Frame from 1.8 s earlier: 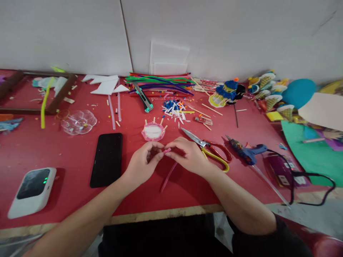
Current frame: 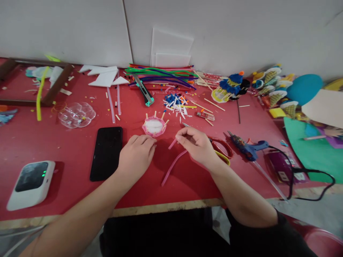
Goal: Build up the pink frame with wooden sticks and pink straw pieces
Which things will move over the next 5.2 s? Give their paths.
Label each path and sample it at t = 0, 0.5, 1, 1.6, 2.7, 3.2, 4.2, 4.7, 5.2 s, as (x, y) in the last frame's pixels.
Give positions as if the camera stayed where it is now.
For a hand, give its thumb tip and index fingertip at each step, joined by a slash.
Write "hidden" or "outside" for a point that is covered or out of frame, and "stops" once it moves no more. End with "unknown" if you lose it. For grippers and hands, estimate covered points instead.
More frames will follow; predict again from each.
long pink pipe cleaner: (171, 166) (171, 166) (171, 166) hidden (164, 155) (150, 183) (156, 176) (153, 174) (164, 173)
short pink pipe cleaner piece: (173, 143) (166, 149) (161, 139) hidden (170, 155) (171, 158) (171, 155) (169, 155) (162, 148)
left hand: (154, 147)/(157, 142) (166, 153)/(165, 157) (162, 144)/(161, 142) (169, 156)/(170, 159) (168, 159)/(169, 162) (170, 162)/(169, 167) (172, 160)/(167, 165) (172, 159)/(167, 161) (168, 148)/(160, 152)
right hand: (177, 137)/(176, 140) (171, 142)/(171, 147) (179, 145)/(176, 139) (171, 150)/(168, 155) (167, 146)/(169, 142) (166, 150)/(170, 148) (169, 145)/(168, 138) (171, 143)/(172, 139) (171, 141)/(172, 140)

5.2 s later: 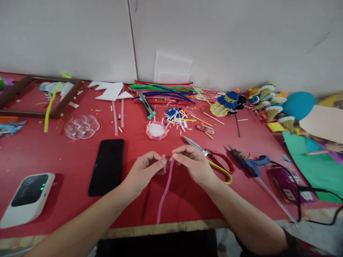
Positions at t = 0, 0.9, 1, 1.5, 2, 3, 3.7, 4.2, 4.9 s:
long pink pipe cleaner: (166, 190) (172, 200) (173, 199) (174, 196) (174, 196) (181, 163) (165, 176) (172, 149) (168, 147)
short pink pipe cleaner piece: (164, 163) (167, 167) (166, 167) (165, 163) (164, 163) (166, 160) (162, 180) (164, 169) (162, 166)
scissors with red and yellow handles: (207, 153) (207, 153) (207, 153) (207, 153) (207, 153) (207, 153) (207, 153) (207, 153) (207, 167)
left hand: (169, 162)/(162, 166) (174, 168)/(171, 169) (175, 169)/(170, 169) (171, 164)/(167, 164) (170, 164)/(166, 165) (163, 167)/(165, 158) (172, 172)/(169, 178) (170, 166)/(165, 171) (167, 162)/(162, 172)
right hand: (173, 156)/(174, 154) (168, 164)/(166, 162) (169, 164)/(165, 162) (165, 193)/(162, 154) (163, 182)/(160, 158) (176, 162)/(171, 163) (176, 169)/(167, 172) (212, 160)/(208, 155) (213, 177)/(215, 174)

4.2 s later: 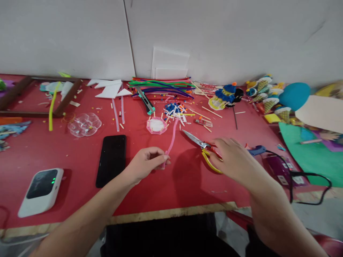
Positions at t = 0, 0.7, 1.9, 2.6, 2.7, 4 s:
long pink pipe cleaner: (172, 141) (168, 140) (166, 140) (169, 142) (171, 146) (174, 151)
scissors with red and yellow handles: (205, 146) (205, 158) (211, 158) (210, 176) (209, 178) (201, 184)
left hand: (171, 157)/(166, 162) (167, 154)/(163, 163) (166, 155)/(164, 159) (167, 156)/(161, 163) (168, 159)/(161, 166) (169, 165)/(167, 168)
right hand: (210, 151)/(206, 146) (212, 167)/(213, 164) (213, 168)/(217, 163) (202, 183)/(211, 192) (204, 190)/(217, 202) (195, 198)/(212, 204)

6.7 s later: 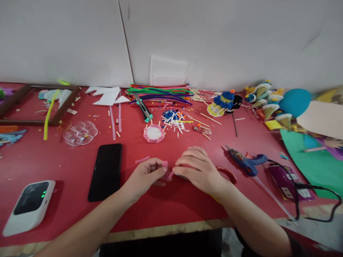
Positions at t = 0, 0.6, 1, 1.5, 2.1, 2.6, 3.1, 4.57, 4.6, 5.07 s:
long pink pipe cleaner: (171, 175) (170, 176) (172, 177) (171, 180) (174, 153) (172, 157) (172, 154) (168, 151) stops
short pink pipe cleaner piece: (165, 166) (168, 170) (170, 173) (170, 174) (169, 167) (170, 169) (169, 167) hidden hidden hidden
short pink pipe cleaner piece: (167, 166) (170, 167) (172, 172) (172, 173) (171, 166) hidden hidden hidden hidden hidden
left hand: (172, 167)/(167, 168) (174, 171)/(170, 174) (177, 179)/(174, 179) (177, 180)/(173, 179) (175, 172)/(169, 170) (175, 175)/(172, 172) (175, 175)/(172, 170) (174, 173)/(173, 174) (174, 172)/(173, 174) (174, 171)/(175, 175)
right hand: (180, 168)/(174, 172) (180, 168)/(174, 175) (179, 175)/(175, 184) (181, 172)/(174, 176) (172, 181)/(167, 165) (171, 182)/(166, 164) (171, 180)/(166, 164) (170, 179)/(163, 162) stops

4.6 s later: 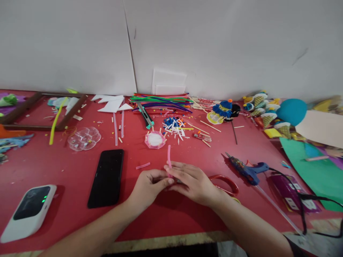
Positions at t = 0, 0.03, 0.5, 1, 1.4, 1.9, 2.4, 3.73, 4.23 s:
long pink pipe cleaner: (169, 158) (169, 159) (168, 159) (162, 155) (170, 163) (175, 167) (175, 168) (172, 151) (171, 155)
short pink pipe cleaner piece: hidden hidden hidden (161, 169) (166, 176) (168, 180) (169, 182) (159, 167) (160, 168)
scissors with red and yellow handles: (214, 183) (214, 183) (214, 183) (207, 187) (214, 193) (208, 203) (208, 204) (204, 179) (206, 177)
left hand: (174, 181)/(173, 182) (174, 180)/(173, 182) (174, 179)/(176, 183) (165, 173)/(165, 172) (168, 180)/(169, 177) (170, 187)/(172, 189) (172, 188)/(171, 193) (166, 171)/(163, 172) (167, 172)/(162, 172)
right hand: (170, 187)/(164, 170) (170, 186)/(164, 170) (172, 186)/(164, 171) (225, 201)/(219, 202) (214, 204)/(222, 203) (210, 218)/(218, 212) (210, 219)/(221, 214) (222, 189)/(216, 181) (178, 154)/(175, 156)

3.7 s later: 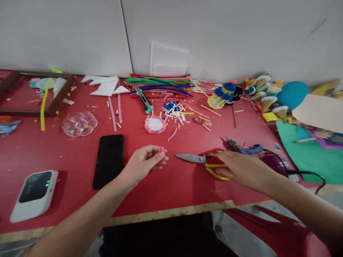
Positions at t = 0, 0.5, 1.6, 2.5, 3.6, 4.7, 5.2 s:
long pink pipe cleaner: (173, 134) (172, 138) (168, 149) (170, 147) (170, 147) (174, 153) (175, 154)
short pink pipe cleaner piece: (161, 151) (162, 151) (164, 155) (170, 156) (168, 162) (172, 159) (172, 159)
short pink pipe cleaner piece: (162, 151) (164, 151) hidden (145, 149) stops
left hand: (168, 154)/(164, 155) (169, 154)/(163, 155) (169, 158)/(165, 158) (173, 161)/(170, 155) (174, 159)/(167, 157) (176, 168)/(161, 161) (176, 166)/(165, 157)
right hand: (219, 168)/(213, 162) (178, 138)/(174, 141) (173, 160)/(168, 160) (173, 158)/(170, 157) (169, 169)/(163, 152) (173, 160)/(169, 158) (171, 162)/(171, 163)

